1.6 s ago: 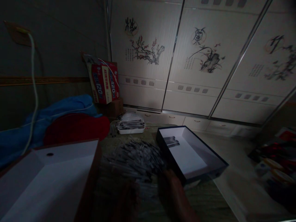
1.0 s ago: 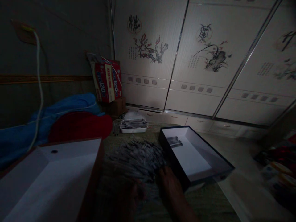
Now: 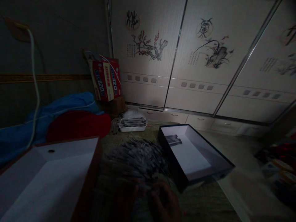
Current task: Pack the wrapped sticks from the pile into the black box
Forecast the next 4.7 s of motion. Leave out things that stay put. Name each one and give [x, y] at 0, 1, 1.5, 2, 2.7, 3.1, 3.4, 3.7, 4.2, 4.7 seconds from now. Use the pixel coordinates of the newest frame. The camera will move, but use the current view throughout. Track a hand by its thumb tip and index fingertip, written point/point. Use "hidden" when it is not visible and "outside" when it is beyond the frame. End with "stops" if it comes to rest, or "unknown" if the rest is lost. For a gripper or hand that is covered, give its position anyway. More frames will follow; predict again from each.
clear wrapped stick with dark tip: [146, 187] [146, 191] [146, 190] [146, 190] [145, 189] [146, 190] [146, 189] [153, 181] [161, 176] [148, 187]
left hand: [133, 179]/[135, 174] [135, 180]/[138, 183] [135, 182]/[136, 182] [138, 183]/[138, 185] unknown
right hand: [153, 191]/[152, 191] [153, 199]/[151, 190] [154, 195]/[151, 191] [155, 195]/[149, 197] [154, 195]/[148, 197] [153, 197]/[148, 199] [152, 200]/[151, 192] [159, 193]/[155, 182] [163, 188]/[161, 179] [155, 196]/[153, 190]

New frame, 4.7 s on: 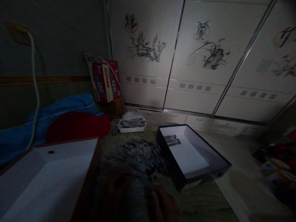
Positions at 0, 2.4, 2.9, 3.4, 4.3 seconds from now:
clear wrapped stick with dark tip: [147, 186] [178, 142] [170, 142] [173, 145] [173, 145]
right hand: [154, 196]/[152, 190] [184, 143]/[184, 144] [172, 146]/[172, 141] [166, 155]/[165, 157] [159, 194]/[157, 186]

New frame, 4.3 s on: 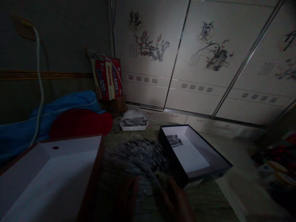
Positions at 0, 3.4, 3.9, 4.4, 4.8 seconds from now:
left hand: [138, 182]/[137, 180] [129, 180]/[135, 179] [124, 175]/[129, 173] [129, 170]/[133, 171] [137, 172]/[138, 173]
right hand: [161, 191]/[160, 184] [163, 177]/[159, 175] [162, 176]/[155, 178] [159, 177]/[157, 178] [156, 182]/[155, 177]

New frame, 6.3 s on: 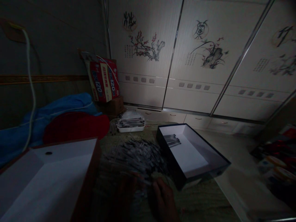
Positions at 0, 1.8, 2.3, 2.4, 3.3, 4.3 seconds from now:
right hand: [154, 188]/[152, 183] [152, 190]/[148, 187] [152, 189]/[150, 184] [151, 190]/[148, 190] [152, 192]/[151, 185] [152, 193]/[150, 185]

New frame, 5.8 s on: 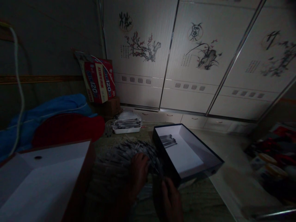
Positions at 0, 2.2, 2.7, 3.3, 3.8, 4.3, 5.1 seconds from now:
clear wrapped stick with dark tip: [161, 173] [137, 186] [180, 143] [167, 142] [170, 146] stops
left hand: [148, 163]/[151, 163] [134, 172]/[137, 179] [126, 173]/[129, 169] [125, 176]/[128, 174] [122, 176]/[125, 174] [123, 177]/[127, 174] [135, 177]/[134, 175]
right hand: [162, 190]/[162, 180] [144, 195]/[140, 215] [186, 148]/[183, 148] [168, 146]/[169, 142] [165, 152]/[164, 155] [153, 188]/[145, 185] [147, 189]/[146, 189]

